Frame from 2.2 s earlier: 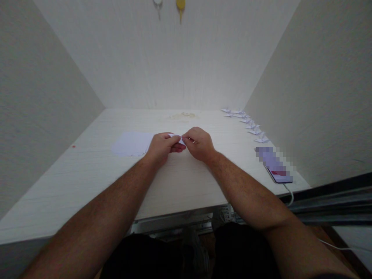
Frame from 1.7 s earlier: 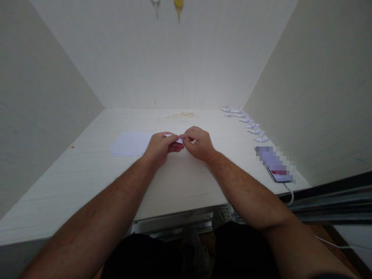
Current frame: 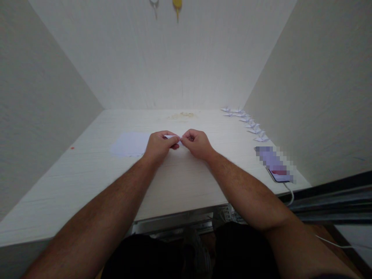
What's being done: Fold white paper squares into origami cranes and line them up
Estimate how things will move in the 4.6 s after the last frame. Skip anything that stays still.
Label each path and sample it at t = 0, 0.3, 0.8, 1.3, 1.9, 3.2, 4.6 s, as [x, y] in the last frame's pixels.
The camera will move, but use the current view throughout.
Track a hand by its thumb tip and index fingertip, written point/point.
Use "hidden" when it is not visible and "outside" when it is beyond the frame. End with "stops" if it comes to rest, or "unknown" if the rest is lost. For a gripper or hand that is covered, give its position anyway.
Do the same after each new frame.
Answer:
left hand: [181, 138]/[178, 138] [179, 137]/[176, 138] [179, 135]/[179, 133] [181, 135]/[178, 129] [183, 138]/[179, 138] [181, 140]/[178, 141] [182, 138]/[179, 137]

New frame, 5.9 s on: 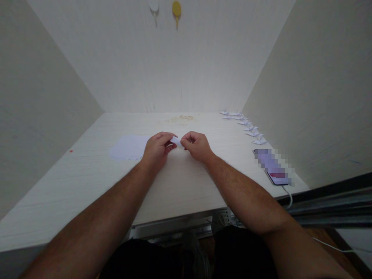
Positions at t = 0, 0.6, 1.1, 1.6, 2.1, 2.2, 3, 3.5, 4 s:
left hand: [175, 136]/[173, 137] [180, 139]/[177, 140] [182, 142]/[179, 142] [182, 141]/[177, 142] [177, 137]/[171, 134] [178, 137]/[172, 135] [182, 142]/[178, 140] stops

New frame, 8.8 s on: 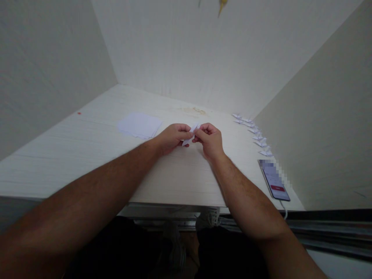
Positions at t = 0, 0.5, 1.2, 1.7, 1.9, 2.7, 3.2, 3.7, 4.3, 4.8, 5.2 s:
left hand: [195, 136]/[191, 136] [196, 134]/[191, 135] [198, 134]/[191, 133] [196, 132]/[192, 128] [195, 132]/[192, 131] [196, 131]/[191, 131] [196, 131]/[189, 129] [198, 136]/[194, 132] [199, 135]/[193, 135] [198, 132]/[191, 134] [192, 131]/[190, 132]

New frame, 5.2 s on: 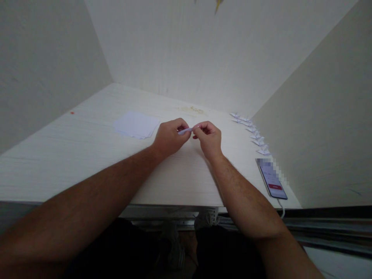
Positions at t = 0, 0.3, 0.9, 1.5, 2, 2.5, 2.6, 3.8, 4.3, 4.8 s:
right hand: [194, 127]/[195, 130] [195, 127]/[196, 129] [194, 128]/[196, 129] [193, 128]/[195, 129] [190, 131]/[192, 130] stops

